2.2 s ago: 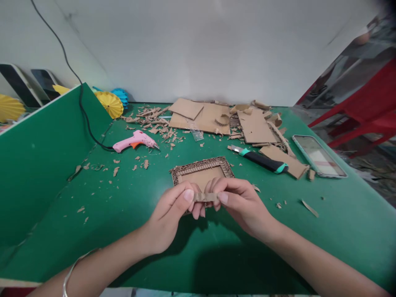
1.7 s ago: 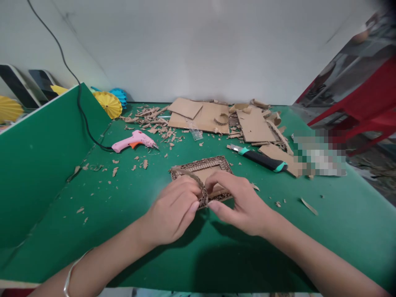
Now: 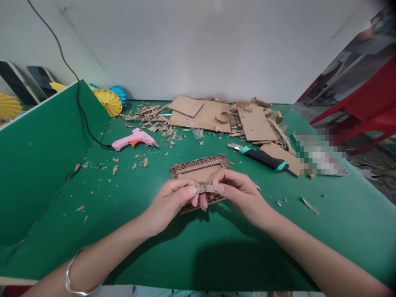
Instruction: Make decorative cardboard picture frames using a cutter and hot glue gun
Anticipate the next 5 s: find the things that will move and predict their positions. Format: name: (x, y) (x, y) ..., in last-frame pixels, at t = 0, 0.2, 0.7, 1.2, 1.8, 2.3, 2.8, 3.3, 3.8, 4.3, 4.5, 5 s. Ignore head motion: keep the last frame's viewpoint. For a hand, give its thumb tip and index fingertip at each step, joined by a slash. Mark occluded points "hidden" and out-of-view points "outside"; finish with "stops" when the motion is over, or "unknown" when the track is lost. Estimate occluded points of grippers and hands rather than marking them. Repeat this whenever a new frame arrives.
thin cardboard strip: (206, 189) (204, 183) (204, 186) (200, 168) (209, 174) (206, 173) (198, 180) (205, 180) (202, 182) (207, 182) (204, 182) (203, 183)
left hand: (199, 190)/(195, 208) (203, 199)/(203, 210) (208, 197)/(201, 213) (200, 187)/(196, 194) (203, 196)/(210, 182) (201, 192)/(206, 187) (200, 193)/(203, 194) (200, 190)/(202, 197) (201, 193)/(204, 195) (205, 192)/(204, 204) (204, 191)/(204, 201) (205, 196)/(203, 196)
right hand: (214, 187)/(214, 195) (211, 195)/(210, 195) (210, 196)/(212, 209) (215, 176)/(209, 171) (207, 188)/(205, 195) (204, 186)/(203, 191) (209, 187)/(203, 190) (218, 179)/(214, 183) (210, 188)/(210, 179) (213, 187)/(224, 187) (213, 184)/(219, 183) (209, 192)/(213, 183)

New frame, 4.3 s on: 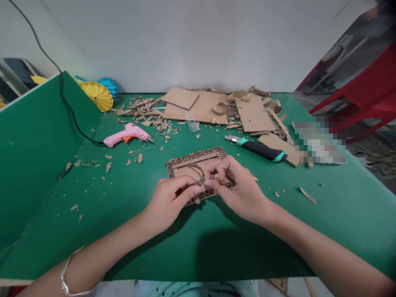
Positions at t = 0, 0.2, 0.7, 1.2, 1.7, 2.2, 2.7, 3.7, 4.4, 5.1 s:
thin cardboard strip: (202, 176) (199, 176) (198, 177) (199, 178) (195, 179) (200, 177) (194, 179) (203, 179) (199, 177) (205, 173)
left hand: (200, 186)/(200, 198) (199, 186)/(199, 195) (200, 190)/(199, 191) (197, 190)/(202, 194) (198, 191)/(200, 191) (196, 190)/(198, 190) (197, 190)/(199, 190) (195, 186)/(202, 187) (197, 188)/(202, 186) (197, 185)/(199, 191)
right hand: (208, 181)/(219, 180) (208, 178)/(214, 177) (204, 186)/(207, 177) (213, 187)/(225, 192) (205, 186)/(208, 186) (209, 187)/(221, 193) (204, 190)/(208, 181) (207, 184)/(204, 161) (209, 183)/(201, 176) (218, 171)/(226, 167)

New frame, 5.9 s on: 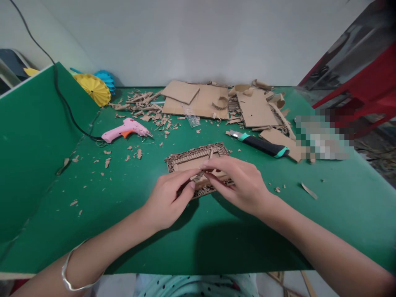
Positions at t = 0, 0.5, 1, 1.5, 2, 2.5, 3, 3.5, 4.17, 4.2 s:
left hand: (194, 182)/(206, 173) (200, 182)/(206, 180) (198, 186)/(201, 180) (197, 181)/(196, 188) (199, 185)/(199, 182) (199, 185)/(202, 183) (196, 180)/(197, 185) (199, 187)/(200, 183) stops
right hand: (211, 174)/(202, 168) (210, 176)/(206, 170) (209, 177)/(204, 169) (224, 155)/(227, 144) (207, 177)/(202, 169) (209, 178)/(203, 169) (216, 166)/(217, 156) (208, 182)/(202, 178) (209, 177)/(206, 168) (209, 177)/(206, 169)

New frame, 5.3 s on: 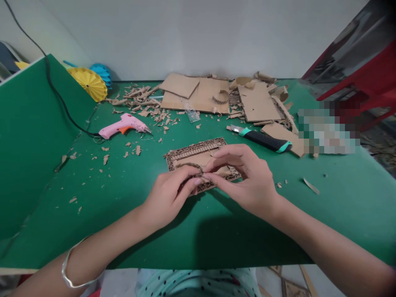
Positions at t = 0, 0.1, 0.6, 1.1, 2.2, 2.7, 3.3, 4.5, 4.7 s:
thin cardboard strip: (200, 170) (199, 169) (196, 171) (200, 169) (203, 163) (205, 161) stops
left hand: (199, 179)/(202, 180) (199, 180)/(202, 180) (193, 168)/(199, 170) (200, 181)/(203, 179) (194, 179)/(198, 167) (192, 179)/(198, 169) (190, 178)/(196, 170) (191, 179)/(197, 171) (193, 181)/(199, 172)
right hand: (209, 176)/(215, 159) (207, 178)/(212, 158) (210, 175)/(219, 160) (205, 176)/(206, 158) (204, 178)/(210, 159) (201, 177)/(214, 153) (200, 178)/(215, 150) (201, 175)/(216, 157) (201, 176)/(221, 161)

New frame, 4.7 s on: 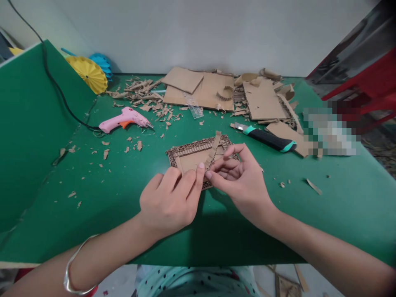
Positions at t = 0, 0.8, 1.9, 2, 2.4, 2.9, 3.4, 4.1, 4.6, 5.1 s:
thin cardboard strip: (210, 158) (205, 169) (207, 162) (205, 159) (207, 163) (204, 159) (209, 162) (212, 163) (206, 163) (212, 163)
left hand: (198, 178)/(204, 170) (201, 175)/(208, 179) (197, 165)/(197, 180) (196, 164)/(200, 173) (201, 176)/(209, 167) (193, 163)/(198, 168) (193, 173)/(202, 166) (196, 175)/(206, 166) (198, 169)/(206, 171) (199, 177)/(207, 172)
right hand: (207, 174)/(227, 159) (214, 176)/(205, 178) (230, 161)/(236, 166) (224, 159)/(228, 162) (210, 169)/(210, 173) (225, 148)/(227, 163) (206, 169)/(207, 175) (207, 170)/(209, 173) (210, 167)/(213, 173) (208, 174)/(209, 178)

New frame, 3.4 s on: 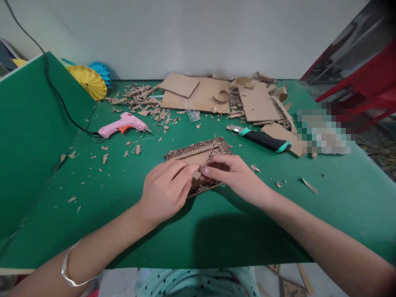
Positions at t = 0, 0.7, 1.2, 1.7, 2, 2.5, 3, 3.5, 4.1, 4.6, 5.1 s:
left hand: (189, 175)/(198, 168) (192, 177)/(202, 168) (194, 171)/(202, 172) (195, 179)/(203, 174) (192, 172)/(201, 167) (194, 179)/(200, 172) (199, 183)/(202, 176) (193, 174)/(198, 170) (197, 176)/(203, 175) (193, 180)/(197, 174) (197, 177)/(202, 183)
right hand: (201, 171)/(203, 177) (203, 172)/(205, 175) (206, 169)/(208, 175) (204, 176)/(205, 179) (206, 172)/(210, 182) (205, 171)/(206, 184) (207, 178)/(210, 190) (205, 174)/(208, 184) (203, 175)/(203, 184) (205, 176)/(207, 186) (206, 176)/(207, 184)

